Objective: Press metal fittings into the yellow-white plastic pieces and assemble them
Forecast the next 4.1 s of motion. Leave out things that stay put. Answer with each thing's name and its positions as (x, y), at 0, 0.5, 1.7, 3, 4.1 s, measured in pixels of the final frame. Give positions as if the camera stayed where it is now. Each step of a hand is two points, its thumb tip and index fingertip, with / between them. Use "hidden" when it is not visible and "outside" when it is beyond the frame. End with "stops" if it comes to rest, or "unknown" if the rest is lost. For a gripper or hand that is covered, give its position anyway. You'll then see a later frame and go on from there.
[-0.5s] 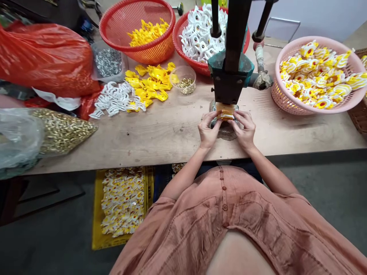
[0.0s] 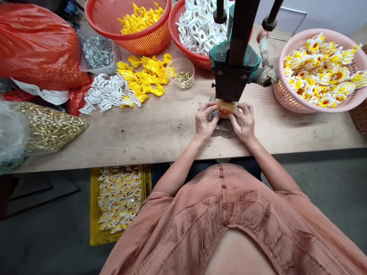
metal press lever with red knob: (264, 52) (264, 52) outside outside (255, 47)
yellow-white plastic piece: (225, 113) (173, 119) stops
left hand: (221, 113)/(221, 109) (229, 126)/(222, 95) (231, 119)/(216, 94) (228, 118)/(216, 96) (173, 114)/(167, 107)
right hand: (230, 116)/(227, 113) (238, 96)/(231, 99) outside outside/(295, 47) unknown

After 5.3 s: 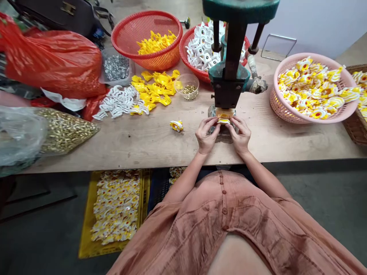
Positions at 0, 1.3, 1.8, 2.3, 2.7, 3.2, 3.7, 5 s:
metal press lever with red knob: (252, 67) (259, 126) (255, 123) (257, 64) (255, 62) stops
yellow-white plastic piece: (177, 126) (177, 126) (177, 126) (177, 126) (177, 126) (177, 126) (191, 115) (184, 132)
yellow-white plastic piece: (224, 118) (225, 120) (225, 120) (224, 118) (215, 125) (175, 128) (167, 120) (170, 125)
yellow-white plastic piece: hidden hidden hidden hidden hidden hidden (336, 93) (232, 127)
left hand: (219, 123)/(219, 118) (226, 138)/(216, 104) (226, 139)/(216, 105) (222, 118)/(222, 113) (212, 123)/(214, 119) (186, 124)/(186, 114) (196, 120)/(194, 116) (232, 135)/(226, 120)
right hand: (227, 124)/(226, 119) (241, 123)/(245, 125) (236, 134)/(247, 137) (252, 26)/(244, 57) (296, 95)/(294, 92) (313, 87)/(313, 82) (344, 89)/(336, 88) (237, 130)/(235, 129)

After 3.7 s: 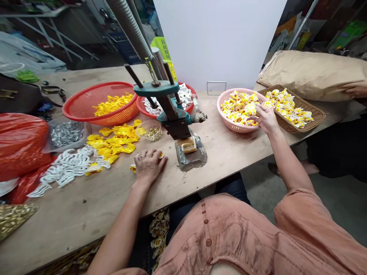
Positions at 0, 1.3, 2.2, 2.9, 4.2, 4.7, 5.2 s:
metal press lever with red knob: (196, 105) (196, 105) (196, 105) (196, 105) (210, 146) (203, 124) (197, 107)
yellow-white plastic piece: (161, 155) (152, 175) stops
yellow-white plastic piece: (251, 110) (193, 153) (187, 147) (188, 149) (188, 149) (185, 150) (155, 161)
left hand: (166, 158)/(163, 156) (198, 160)/(191, 149) (185, 148)/(186, 145) (197, 162)/(182, 141) (201, 165)/(184, 140) (189, 147)/(187, 144) (158, 162)/(155, 160)
right hand: (254, 106)/(253, 106) (202, 154)/(200, 153) (194, 146)/(191, 144) (193, 75)/(195, 92) (193, 168)/(210, 163) unknown

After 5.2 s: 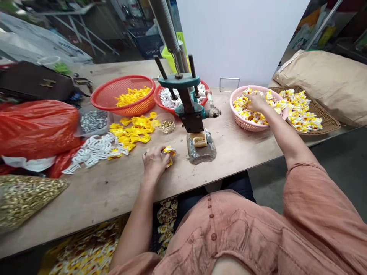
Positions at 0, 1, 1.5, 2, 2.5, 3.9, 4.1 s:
metal press lever with red knob: (210, 101) (210, 101) (210, 101) (210, 101) (213, 78) (212, 99) (212, 99)
yellow-white plastic piece: hidden (202, 145) (202, 141) (202, 141) (201, 141) (198, 141) (180, 148)
left hand: (171, 152)/(168, 151) (203, 151)/(198, 142) (198, 141)/(198, 138) (200, 143)/(198, 138) (211, 157)/(192, 134) (198, 143)/(196, 140) (182, 153)/(181, 145)
right hand: (245, 106)/(242, 98) (206, 150)/(203, 144) (206, 140)/(204, 138) (205, 143)/(203, 142) (210, 57)/(208, 74) (238, 87)/(241, 91) (254, 94)/(257, 97)

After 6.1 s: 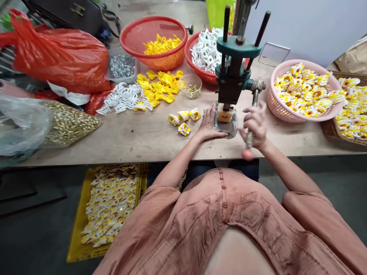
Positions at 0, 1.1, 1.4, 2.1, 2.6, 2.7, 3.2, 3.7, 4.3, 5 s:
metal press lever with red knob: (252, 118) (252, 70) (252, 70) (252, 70) (252, 70) (252, 70) (252, 70) (252, 70) (301, 71) (283, 47)
yellow-white plastic piece: (225, 117) (223, 113) (222, 114) (222, 123) (193, 126) (196, 127) (191, 125) stops
yellow-white plastic piece: hidden hidden hidden (293, 87) (254, 116) (247, 123) (224, 120) (224, 115) stops
left hand: (227, 136)/(216, 103) (223, 114)/(220, 114) (223, 113)/(222, 114) (214, 121)/(218, 117) (191, 125)/(196, 118) (191, 124)/(196, 118) (223, 126)/(223, 116) (222, 115)/(222, 112) (229, 130)/(213, 101) (225, 120)/(220, 108)
right hand: (240, 120)/(244, 121) (289, 52)/(286, 63) unknown

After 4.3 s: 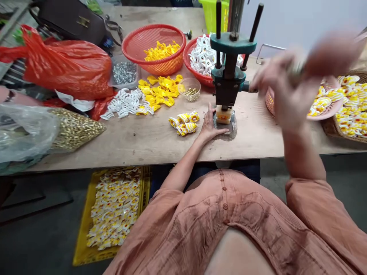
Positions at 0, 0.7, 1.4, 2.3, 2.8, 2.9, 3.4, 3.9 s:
metal press lever with red knob: (292, 73) (275, 51) (250, 73) stops
yellow-white plastic piece: (224, 118) (222, 116) (222, 116) (198, 139) stops
yellow-white plastic piece: hidden hidden hidden (297, 73) (230, 126) (226, 128) (222, 118) (223, 119)
left hand: (229, 132)/(212, 104) (224, 122)/(219, 110) (217, 119)/(217, 116) (191, 129)/(199, 120) (231, 134)/(228, 122) (227, 135)/(223, 124) (219, 117)/(218, 113) (225, 131)/(218, 108)
right hand: (257, 73)/(254, 83) (289, 8)/(271, 18) unknown

